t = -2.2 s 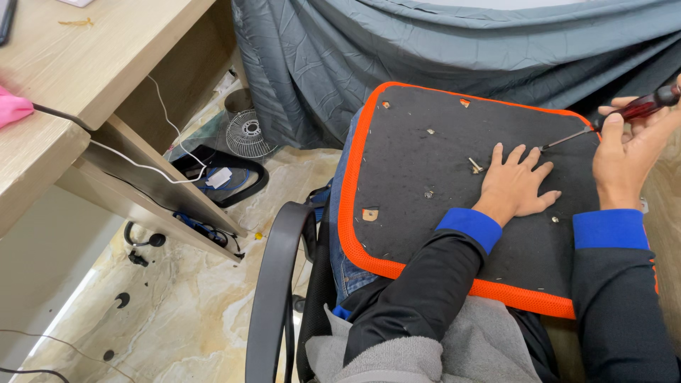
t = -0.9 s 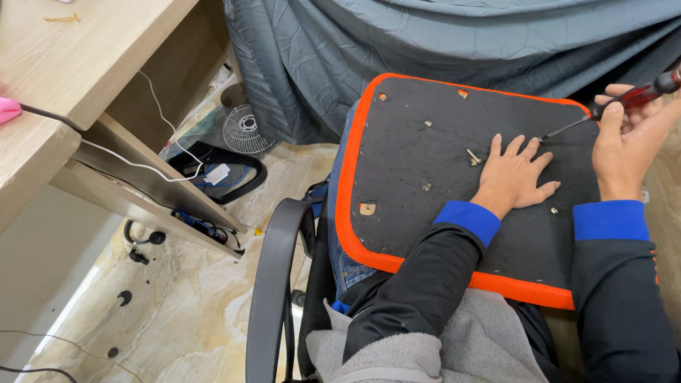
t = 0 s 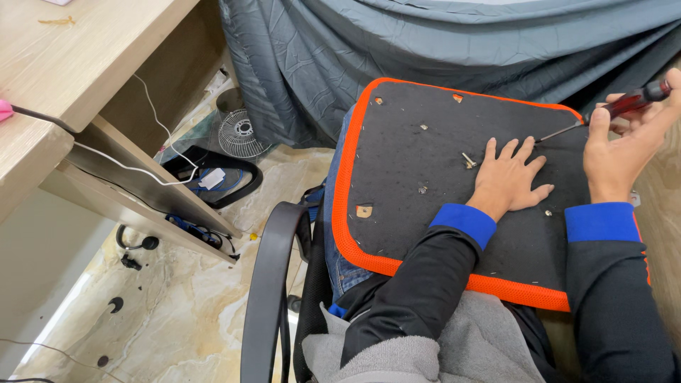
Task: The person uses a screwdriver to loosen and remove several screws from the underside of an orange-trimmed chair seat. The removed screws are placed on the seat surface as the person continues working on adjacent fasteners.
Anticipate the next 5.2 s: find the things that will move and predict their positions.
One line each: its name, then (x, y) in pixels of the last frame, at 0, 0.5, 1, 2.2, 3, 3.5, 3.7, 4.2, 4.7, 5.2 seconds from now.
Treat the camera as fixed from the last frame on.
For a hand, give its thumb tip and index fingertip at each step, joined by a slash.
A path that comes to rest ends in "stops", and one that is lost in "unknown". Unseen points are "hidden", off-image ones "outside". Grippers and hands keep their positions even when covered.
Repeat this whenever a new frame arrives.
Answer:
right hand: (605, 129)/(660, 96) (609, 127)/(647, 105) (610, 127)/(673, 96) (607, 128)/(666, 91) (603, 128)/(669, 84) (603, 131)/(663, 95) (603, 132)/(665, 92) (600, 134)/(666, 94) (594, 132)/(659, 95) (599, 135)/(664, 99)

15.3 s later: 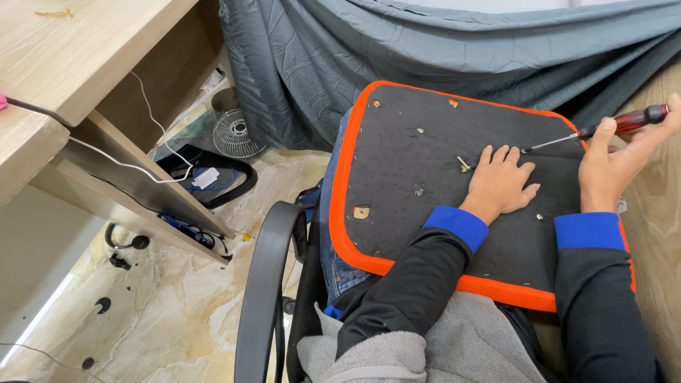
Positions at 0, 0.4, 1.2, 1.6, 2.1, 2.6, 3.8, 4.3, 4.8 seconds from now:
right hand: (606, 138)/(666, 109) (599, 136)/(658, 108) (602, 138)/(656, 108) (594, 139)/(651, 103) (590, 136)/(650, 103) (590, 132)/(648, 100) (586, 131)/(643, 100) (594, 133)/(650, 104) (592, 133)/(649, 100)

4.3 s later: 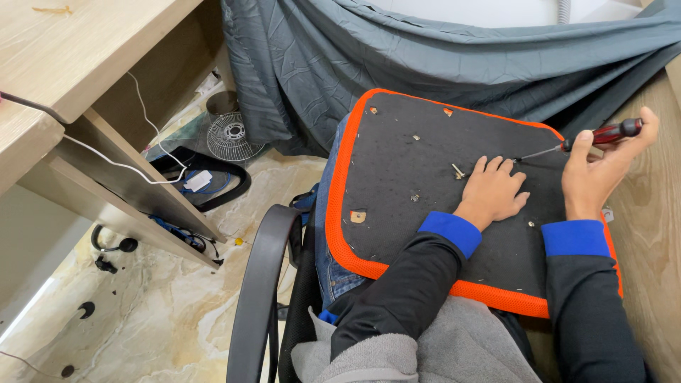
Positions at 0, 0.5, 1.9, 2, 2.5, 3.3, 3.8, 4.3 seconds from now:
red and black screwdriver: (584, 139) (584, 136) (587, 139) (588, 136) (585, 135) (628, 204) (623, 213) (619, 202)
metal screw: (518, 160) (517, 160) (518, 158) (517, 157) (517, 157) (559, 225) (546, 229) hidden
left hand: (526, 196)/(521, 175) (525, 196)/(520, 176) (527, 194)/(521, 175) (526, 195)/(521, 175) (526, 194)/(521, 174) (525, 199)/(523, 179) (527, 200)/(524, 180) (527, 231)/(534, 223)
right hand: (586, 146)/(638, 120) (583, 146)/(638, 117) (588, 149)/(646, 121) (590, 150)/(652, 118) (585, 146)/(642, 113) (660, 192)/(645, 185) (680, 218)/(657, 194) outside/(638, 189)

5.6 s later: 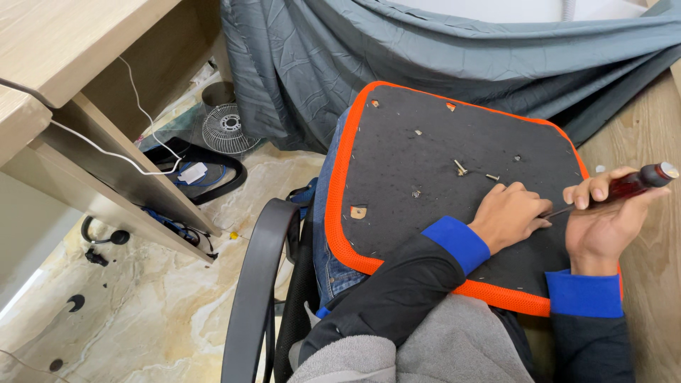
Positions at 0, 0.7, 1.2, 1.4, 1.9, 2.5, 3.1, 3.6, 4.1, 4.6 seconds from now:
right hand: (664, 201)/(610, 188) (666, 204)/(615, 191) (658, 200)/(624, 185) (668, 201)/(615, 191) (662, 205)/(619, 189) (662, 208)/(610, 195) (665, 203)/(619, 188) stops

